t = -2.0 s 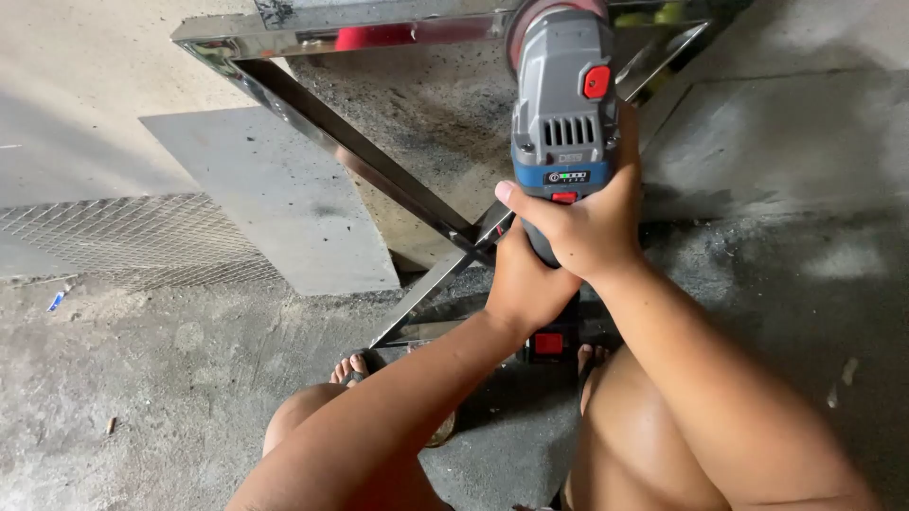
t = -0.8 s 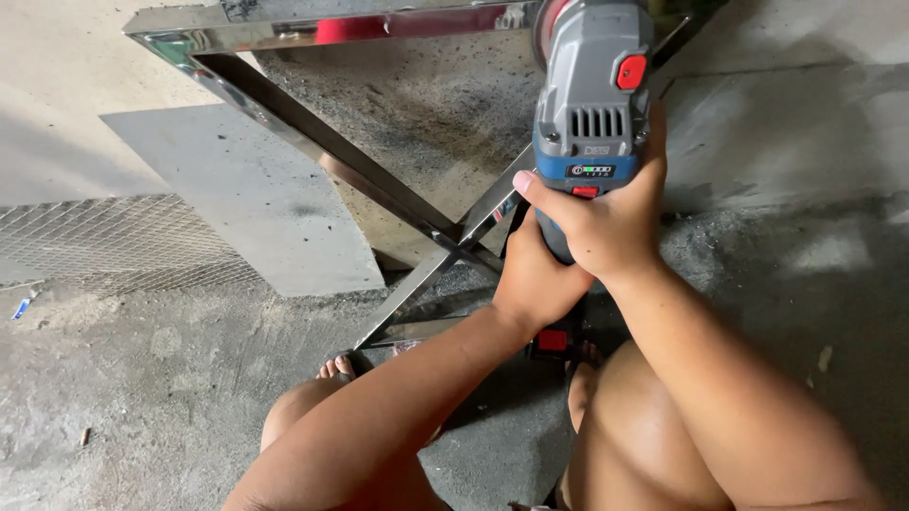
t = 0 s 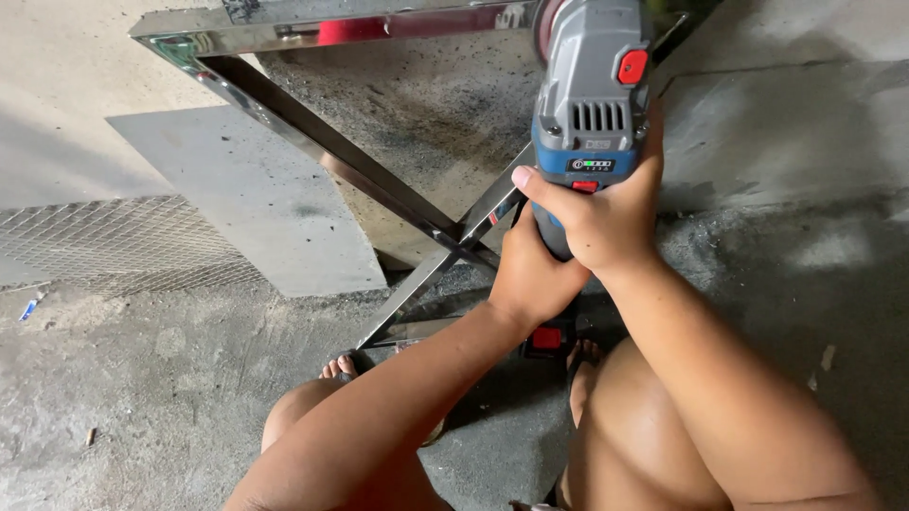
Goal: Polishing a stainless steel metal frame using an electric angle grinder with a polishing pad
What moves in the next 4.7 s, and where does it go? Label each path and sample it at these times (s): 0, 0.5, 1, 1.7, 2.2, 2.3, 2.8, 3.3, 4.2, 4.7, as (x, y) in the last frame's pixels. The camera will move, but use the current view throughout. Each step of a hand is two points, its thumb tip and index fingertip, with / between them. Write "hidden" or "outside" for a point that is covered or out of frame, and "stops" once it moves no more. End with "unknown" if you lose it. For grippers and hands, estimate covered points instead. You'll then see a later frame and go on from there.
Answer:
blue and grey cordless angle grinder: (584, 165) (624, 162) (551, 169) (620, 152) (608, 156) (614, 156) (598, 159) (606, 154) (621, 157) (629, 151)
left hand: (593, 251)/(571, 213) (612, 256)/(585, 205) (577, 250)/(554, 200) (600, 252)/(571, 199) (604, 246)/(583, 202) (604, 249)/(585, 202) (601, 251)/(578, 209) (599, 249)/(577, 201) (605, 252)/(585, 206) (600, 252)/(574, 202)
right hand: (528, 174)/(598, 92) (567, 165)/(640, 98) (498, 182)/(557, 94) (563, 157)/(635, 98) (549, 164)/(626, 80) (557, 157)/(635, 80) (541, 169)/(617, 83) (550, 159)/(635, 84) (564, 158)/(643, 87) (574, 154)/(647, 97)

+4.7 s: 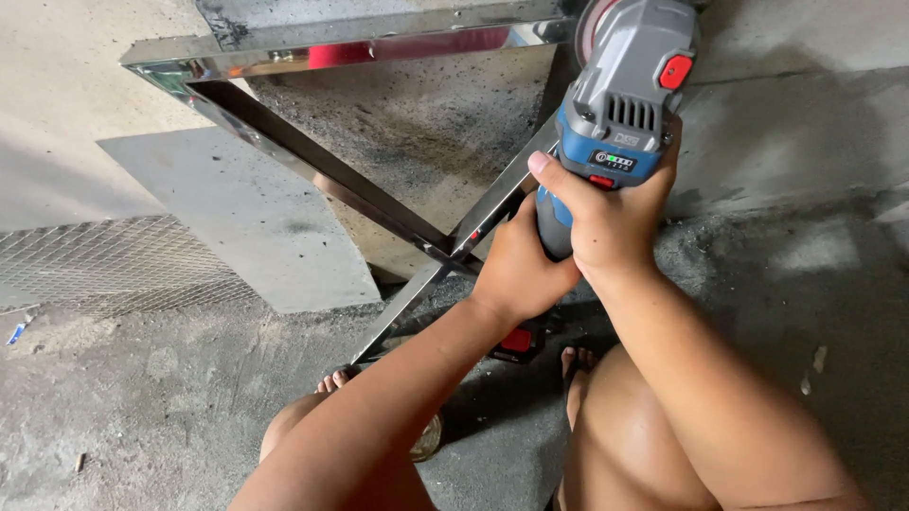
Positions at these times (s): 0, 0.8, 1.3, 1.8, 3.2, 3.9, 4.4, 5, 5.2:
blue and grey cordless angle grinder: (605, 159) (585, 160) (522, 168) (562, 175) (540, 179) (580, 180) (519, 181) (548, 183) (574, 180)
left hand: (582, 258)/(556, 209) (581, 254)/(561, 209) (558, 251)/(540, 205) (579, 259)/(556, 222) (567, 260)/(545, 208) (595, 265)/(575, 230) (561, 256)/(540, 217) (581, 264)/(559, 223) (590, 268)/(569, 230)
right hand: (550, 163)/(616, 107) (532, 163)/(602, 96) (469, 187)/(520, 82) (507, 188)/(560, 106) (492, 197)/(541, 105) (532, 195)/(586, 116) (479, 202)/(522, 103) (507, 204)/(555, 115) (525, 196)/(581, 115)

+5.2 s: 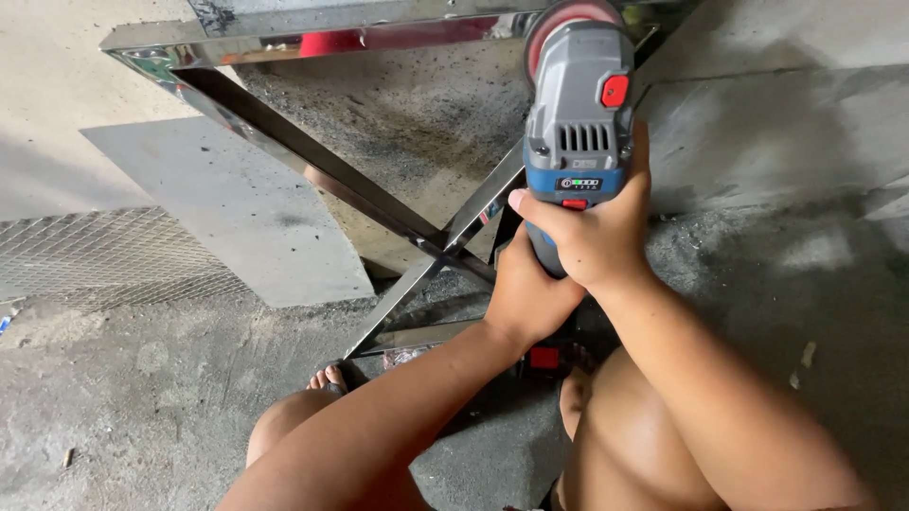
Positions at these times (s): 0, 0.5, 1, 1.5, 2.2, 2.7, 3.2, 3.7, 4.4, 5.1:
blue and grey cordless angle grinder: (574, 183) (552, 185) (511, 190) (541, 193) (515, 192) (512, 192) (515, 195) (527, 195) (607, 185) (653, 172)
left hand: (588, 271)/(567, 232) (581, 268)/(557, 227) (564, 263)/(545, 226) (580, 267)/(559, 229) (575, 266)/(554, 227) (576, 264)/(555, 226) (579, 265)/(556, 225) (586, 267)/(563, 227) (617, 271)/(596, 234) (617, 269)/(598, 225)
right hand: (524, 199)/(582, 118) (506, 205)/(558, 110) (472, 214)/(519, 116) (499, 210)/(553, 116) (480, 214)/(529, 111) (477, 214)/(524, 109) (480, 215)/(527, 113) (491, 213)/(541, 113) (560, 198)/(622, 121) (598, 176)/(671, 120)

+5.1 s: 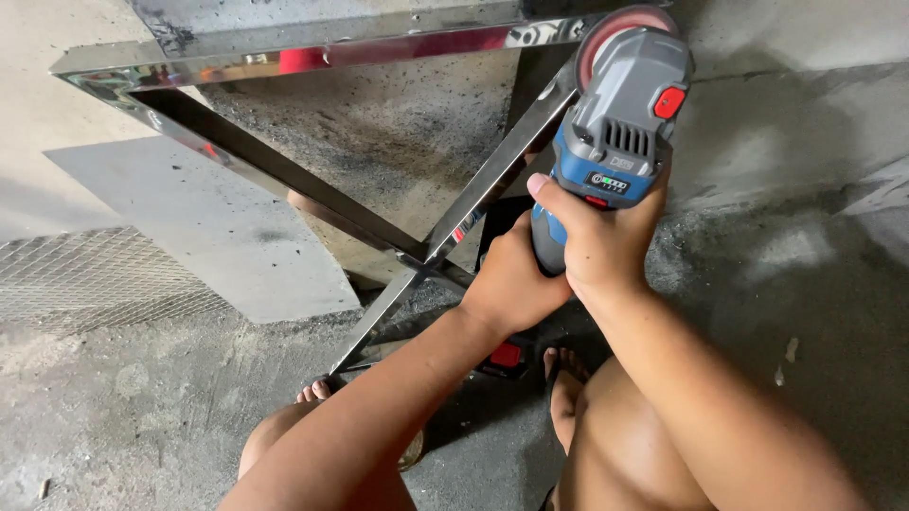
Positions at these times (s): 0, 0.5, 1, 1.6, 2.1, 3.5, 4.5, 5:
blue and grey cordless angle grinder: (602, 180) (593, 175) (599, 175) (587, 177) (566, 179) (516, 186) (508, 189) (580, 173)
left hand: (575, 278)/(557, 233) (567, 274)/(550, 227) (581, 269)/(556, 227) (569, 270)/(543, 227) (559, 274)/(538, 228) (536, 272)/(519, 228) (533, 269)/(515, 228) (569, 270)/(541, 224)
right hand: (547, 186)/(613, 130) (540, 180)/(608, 125) (545, 181)/(611, 119) (531, 180)/(597, 124) (509, 184)/(575, 123) (464, 196)/(526, 119) (457, 202)/(507, 117) (523, 183)/(587, 120)

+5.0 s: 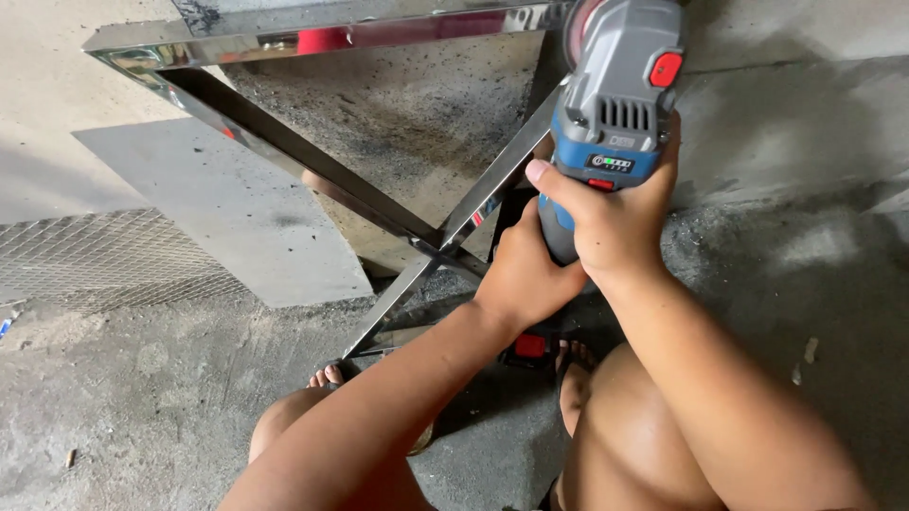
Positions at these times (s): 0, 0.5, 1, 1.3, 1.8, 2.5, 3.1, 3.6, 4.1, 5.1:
blue and grey cordless angle grinder: (604, 162) (589, 161) (655, 155) (661, 157) (487, 217) (532, 140) (552, 134) (579, 137) (543, 154) (530, 151)
left hand: (589, 261)/(560, 214) (588, 258)/(562, 212) (602, 289)/(572, 227) (572, 327)/(545, 247) (516, 338)/(466, 283) (518, 285)/(483, 234) (536, 253)/(500, 212) (556, 249)/(518, 210) (548, 233)/(527, 206) (539, 236)/(522, 202)
right hand: (545, 171)/(614, 106) (532, 171)/(598, 94) (586, 146)/(644, 115) (591, 142)/(655, 121) (417, 256)/(477, 174) (461, 147)/(548, 97) (498, 136)/(599, 23) (522, 135)/(631, 31) (488, 150)/(586, 27) (476, 154)/(566, 39)

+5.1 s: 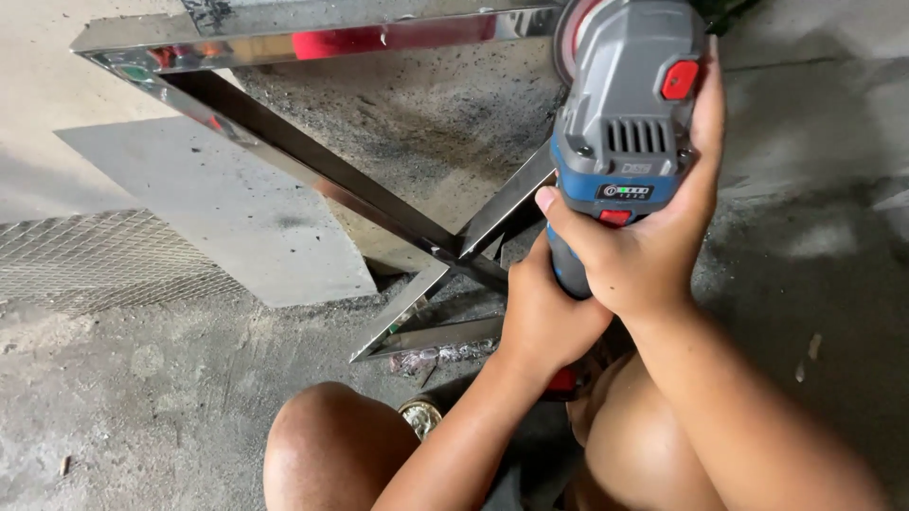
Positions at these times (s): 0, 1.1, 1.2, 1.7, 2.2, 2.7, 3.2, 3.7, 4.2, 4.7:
blue and grey cordless angle grinder: (616, 190) (595, 204) (577, 208) (577, 204) (529, 209) (523, 201) (551, 206) (501, 199) (528, 195) (563, 197)
left hand: (616, 287)/(590, 242) (604, 294)/(579, 251) (602, 291)/(576, 248) (587, 295)/(565, 253) (572, 283)/(545, 246) (573, 286)/(546, 242) (585, 299)/(557, 259) (564, 283)/(535, 242) (560, 289)/(535, 252) (541, 302)/(524, 257)
right hand: (551, 194)/(708, 60) (533, 207)/(677, 80) (518, 211)/(648, 76) (517, 205)/(672, 79) (474, 216)/(578, 71) (469, 210)/(565, 54) (492, 219)/(605, 72) (448, 217)/(517, 48) (461, 207)/(576, 63) (479, 225)/(507, 171)

